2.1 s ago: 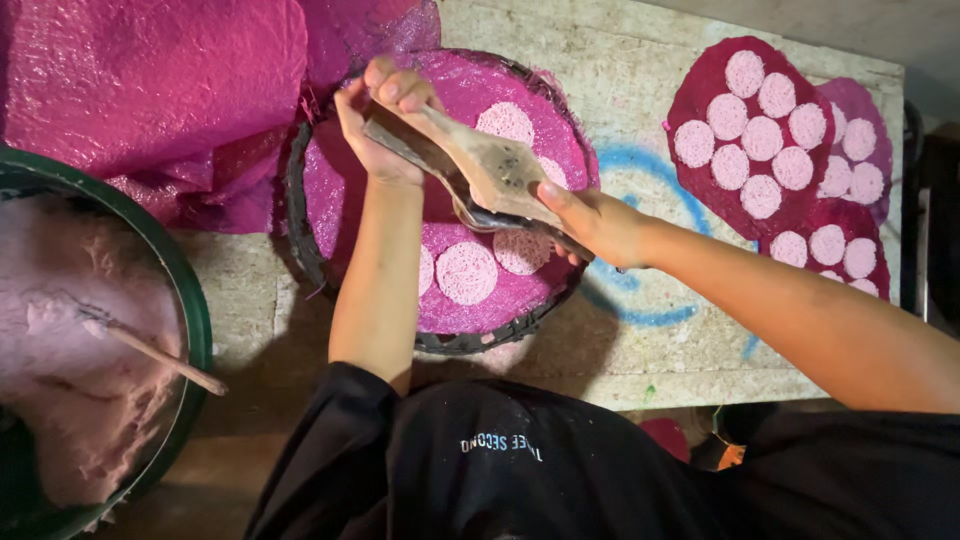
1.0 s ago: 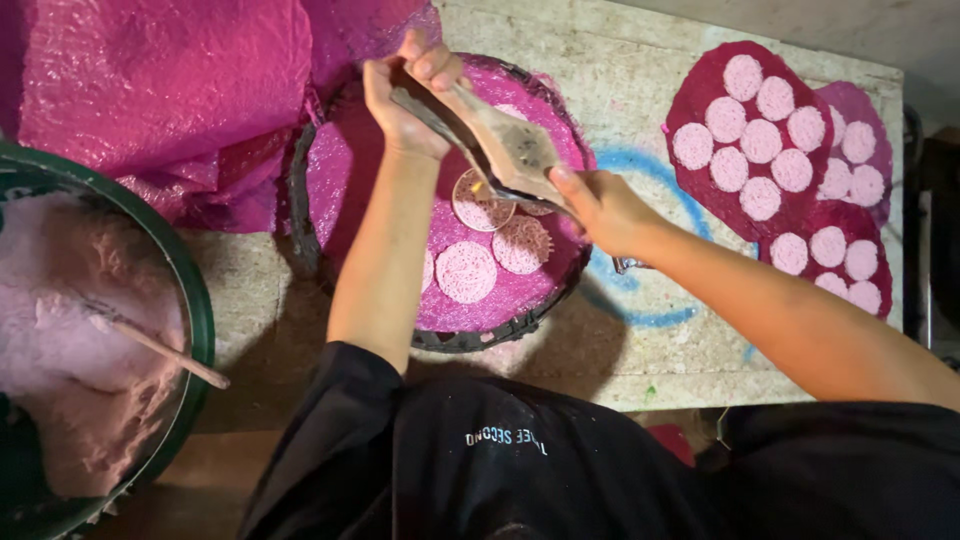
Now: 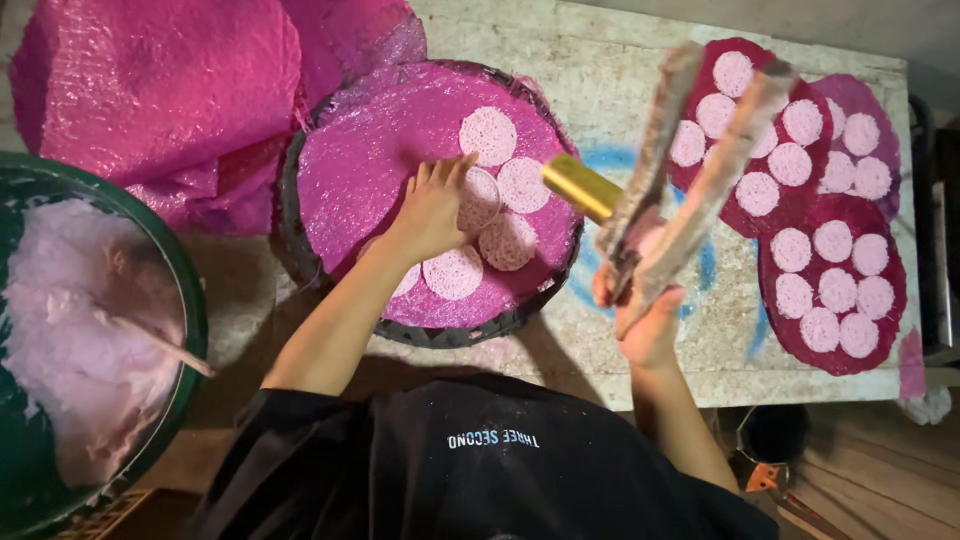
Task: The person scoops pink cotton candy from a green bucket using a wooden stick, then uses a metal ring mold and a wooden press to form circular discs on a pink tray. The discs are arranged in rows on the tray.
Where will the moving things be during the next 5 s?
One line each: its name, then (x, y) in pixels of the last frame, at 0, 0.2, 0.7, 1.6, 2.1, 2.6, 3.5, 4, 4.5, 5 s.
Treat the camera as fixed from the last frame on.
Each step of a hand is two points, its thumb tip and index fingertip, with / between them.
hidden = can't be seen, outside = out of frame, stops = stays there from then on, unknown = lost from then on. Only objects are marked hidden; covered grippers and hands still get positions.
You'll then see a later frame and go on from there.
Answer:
wooden dough press with brass cylinder: (660, 218) (703, 234) (599, 184) (418, 183) (403, 176) (444, 90) outside (238, 359) (251, 319) (237, 324)
thin ring mold: (471, 199) (432, 176) (406, 194) (385, 184) stops
left hand: (473, 235)/(471, 152) (448, 217)/(421, 121) (424, 186)/(374, 111) (285, 136)/(311, 150) (270, 118)/(298, 138) (432, 205)/(411, 130) (238, 518)/(260, 482) (269, 403)/(282, 370) (252, 395)/(251, 377) (237, 393)/(234, 372)
right hand: (686, 301)/(634, 230) (725, 319)/(666, 249) (653, 262)/(576, 244) (457, 182)/(498, 214) (448, 186)/(476, 210) (520, 162)/(559, 136) outside (299, 314)/(242, 322) (338, 404)/(245, 452) (318, 384)/(223, 422)

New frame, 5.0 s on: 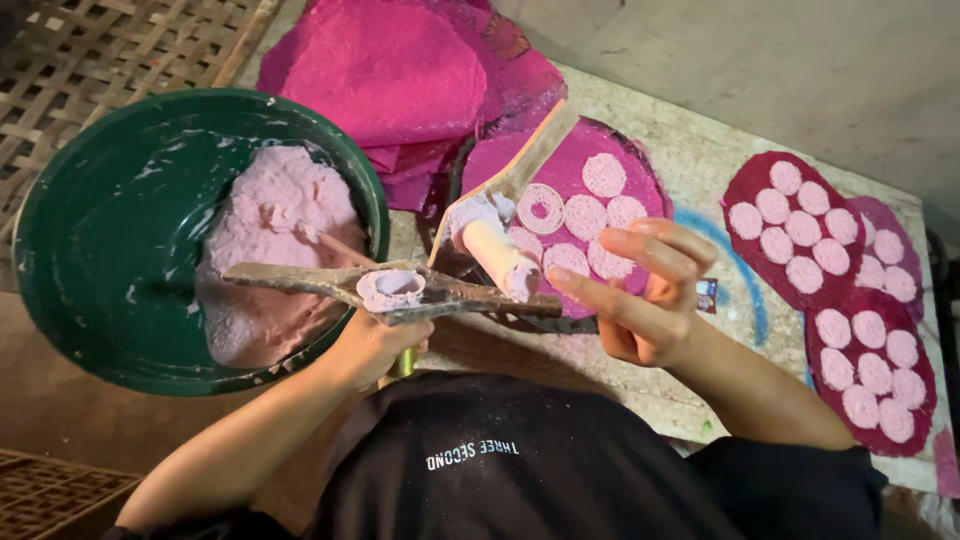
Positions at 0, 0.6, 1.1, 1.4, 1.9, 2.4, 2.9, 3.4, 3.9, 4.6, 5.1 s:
wooden dough press with brass cylinder: (442, 270) (397, 273) (354, 282) (324, 286) (269, 305) (137, 301) (90, 318) (80, 336) (69, 332) (205, 270) (220, 252)
wooden stick: (339, 247) (339, 247) (339, 247) (339, 247) (339, 247) (339, 247) (339, 247) (232, 229) (199, 303) (272, 220) (292, 251)
left hand: (426, 325)/(426, 308) (390, 329)/(391, 316) (354, 336)/(354, 320) (334, 344)/(337, 330) (288, 358)/(282, 339) (185, 350)/(177, 321) (162, 331)/(157, 324) (139, 328)/(104, 318) (138, 328)/(85, 322) (237, 267)/(188, 227) (256, 250)/(230, 216)
right hand: (593, 279)/(551, 277) (538, 247)/(472, 268) (472, 249)/(414, 269) (422, 237)/(380, 259) (364, 245)/(368, 235) (389, 214)/(390, 212) (389, 239)/(365, 219) (293, 219)/(292, 212) (246, 303)/(255, 300) (330, 204)/(311, 194) (395, 244)/(384, 238)

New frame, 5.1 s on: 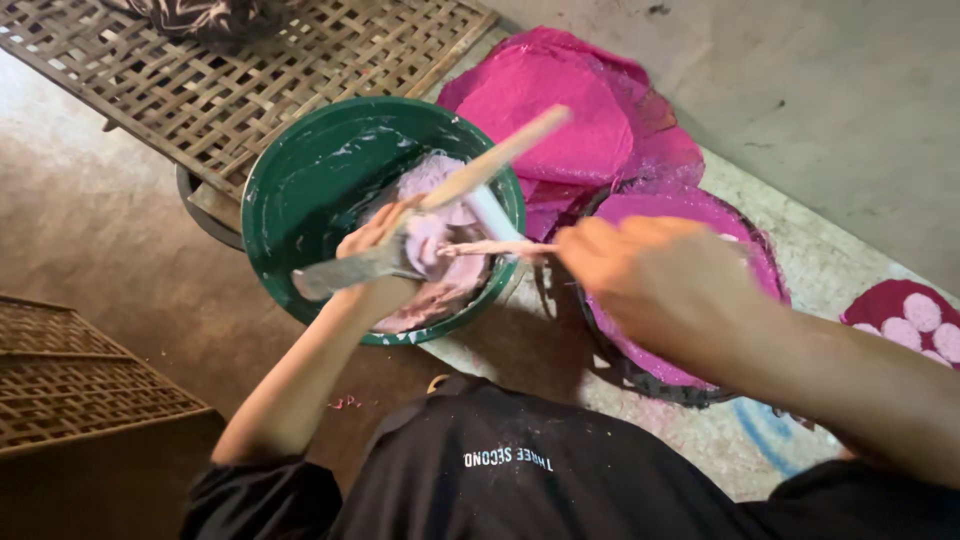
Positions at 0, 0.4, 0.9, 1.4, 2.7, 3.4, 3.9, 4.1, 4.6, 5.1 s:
wooden dough press with brass cylinder: (415, 233) (418, 220) (393, 177) (371, 146) (713, 316) (695, 271) (695, 275) (714, 278) (806, 333) (834, 365)
thin ring mold: (661, 270) (661, 270) (661, 270) (661, 270) (661, 270) (661, 270) (661, 270) (661, 270) (692, 268) (703, 271)
wooden stick: (510, 247) (500, 244) (480, 256) (482, 261) (507, 249) stops
left hand: (443, 240)/(434, 207) (448, 236)/(444, 216) (425, 193)/(393, 143) (401, 169)/(342, 106) (701, 342)/(718, 299) (643, 170)/(664, 187) (633, 200)/(655, 230) (639, 275)/(634, 236) (627, 308)/(649, 284) (649, 314)/(659, 244)
right hand: (596, 269)/(589, 261) (552, 273)/(553, 264) (522, 290)/(497, 251) (518, 293)/(503, 266) (793, 361)/(705, 381) (736, 304)/(708, 348) (751, 311)/(714, 344) (756, 324)/(714, 344) (826, 400)/(749, 360) (848, 432)/(775, 375)

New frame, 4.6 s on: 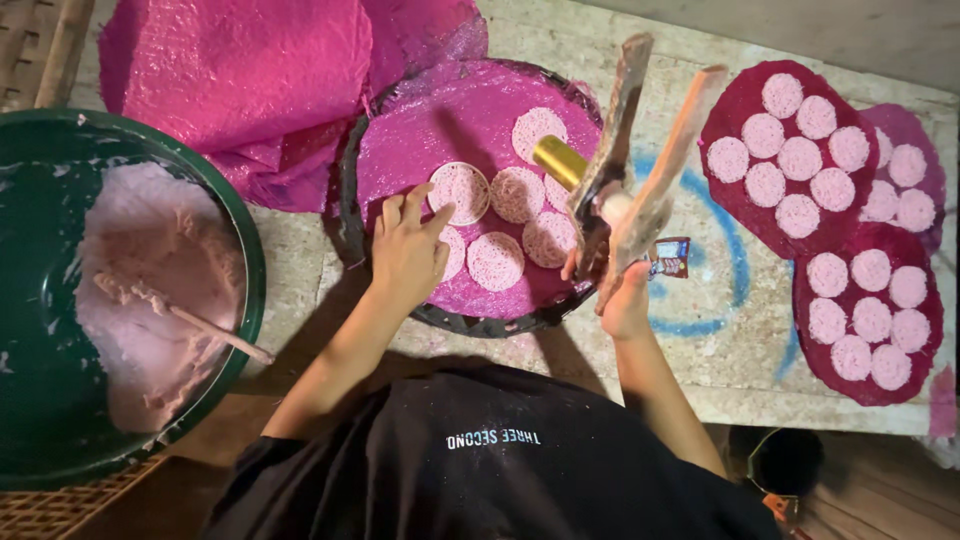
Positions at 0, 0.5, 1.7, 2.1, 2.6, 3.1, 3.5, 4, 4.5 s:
wooden dough press with brass cylinder: (622, 195) (659, 219) (668, 239) (655, 238) (623, 220) (515, 225) (447, 224) (450, 227) (421, 241)
thin ring mold: (458, 193) (459, 202) (428, 266) (428, 266) (417, 269) stops
round black tray with pink liner: (480, 195) (480, 195) (503, 177) (493, 192) stops
left hand: (440, 248)/(450, 210) (476, 233)/(446, 152) (419, 248)/(420, 207) (414, 286)/(378, 249) (418, 302)/(432, 278) (349, 202)/(391, 166) (293, 165)/(338, 166) (330, 182)/(355, 184) (295, 181)/(329, 189)
right hand: (653, 271)/(584, 243) (680, 297)/(613, 247) (687, 326)/(607, 269) (677, 326)/(598, 275) (654, 308)/(578, 259) (583, 262)/(530, 283) (507, 212)/(536, 275) (493, 230)/(520, 261) (472, 242)/(494, 275)

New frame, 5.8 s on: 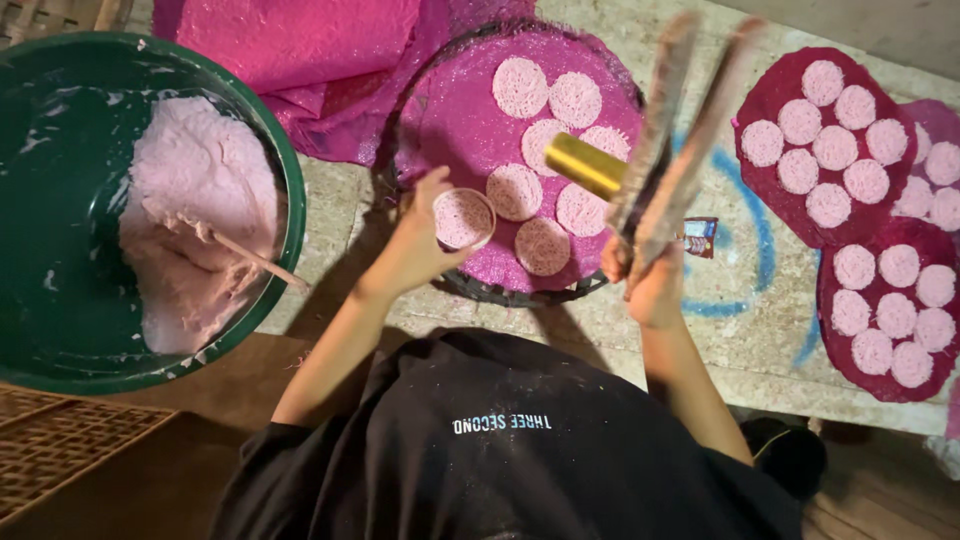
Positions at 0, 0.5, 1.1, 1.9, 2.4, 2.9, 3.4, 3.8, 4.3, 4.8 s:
wooden dough press with brass cylinder: (653, 177) (722, 220) (471, 515) outside outside outside (121, 306) (22, 258) (40, 207) outside
thin ring mold: (463, 219) (493, 136) (476, 118) stops
wooden stick: (228, 245) (228, 245) (228, 245) (228, 245) (182, 221) (251, 296) (236, 247) (237, 211) (304, 212) (250, 211)
left hand: (475, 247)/(442, 161) (524, 190)/(493, 85) (435, 452)/(477, 432) (41, 404)/(68, 357) outside outside (126, 317)/(78, 281) (86, 257)/(42, 227) (50, 220)/outside (27, 286)/outside
right hand: (689, 246)/(616, 248) (713, 312)/(662, 290) outside/(561, 455) outside (218, 211)/(215, 194) (265, 307)/(213, 317) (206, 298)/(183, 283) (290, 303)/(213, 266) (310, 296)/(276, 264) (245, 314)/(179, 277)

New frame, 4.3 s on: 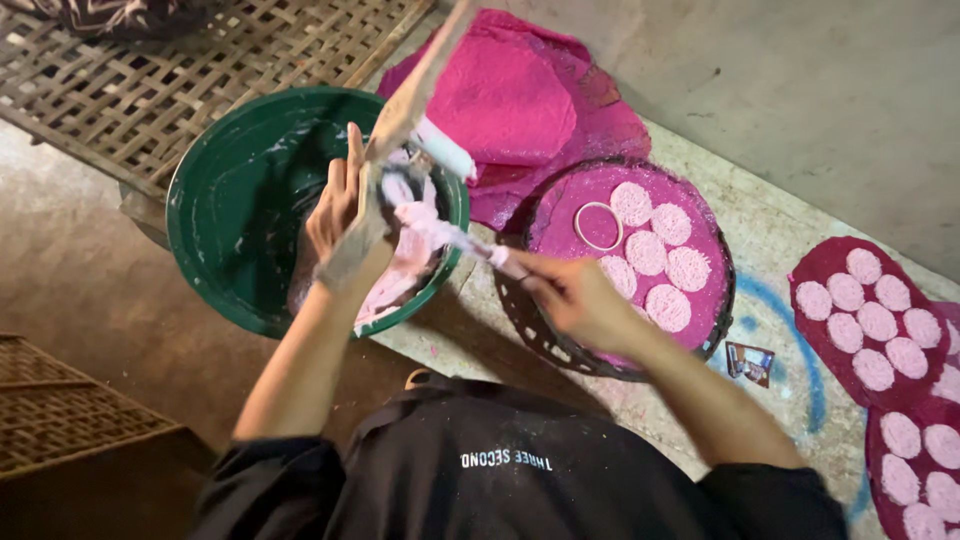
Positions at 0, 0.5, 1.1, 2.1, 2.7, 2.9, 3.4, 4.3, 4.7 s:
wooden dough press with brass cylinder: (382, 180) (310, 202) (527, 289) (683, 315) (716, 299) (661, 295) (663, 260) (631, 240) (612, 241)
wooden stick: (477, 247) (441, 235) (360, 220) stops
round black tray with pink liner: (630, 266) (630, 266) (630, 266) (630, 266) (633, 275) (648, 256) stops
left hand: (377, 190)/(349, 128) (340, 226)/(330, 193) (486, 337)/(507, 292) (600, 289)/(631, 254) (543, 291)/(518, 251) (568, 215)/(592, 212) (593, 192)/(612, 171) (561, 170)/(580, 175) (549, 165)/(563, 171)
right hand: (527, 285)/(506, 259) (507, 274)/(477, 239) (666, 220)/(586, 148) (710, 417)/(674, 376) (762, 373)/(703, 334) (731, 335)/(656, 339) (712, 275)/(675, 320) (670, 259)/(667, 300) (649, 263)/(634, 298)

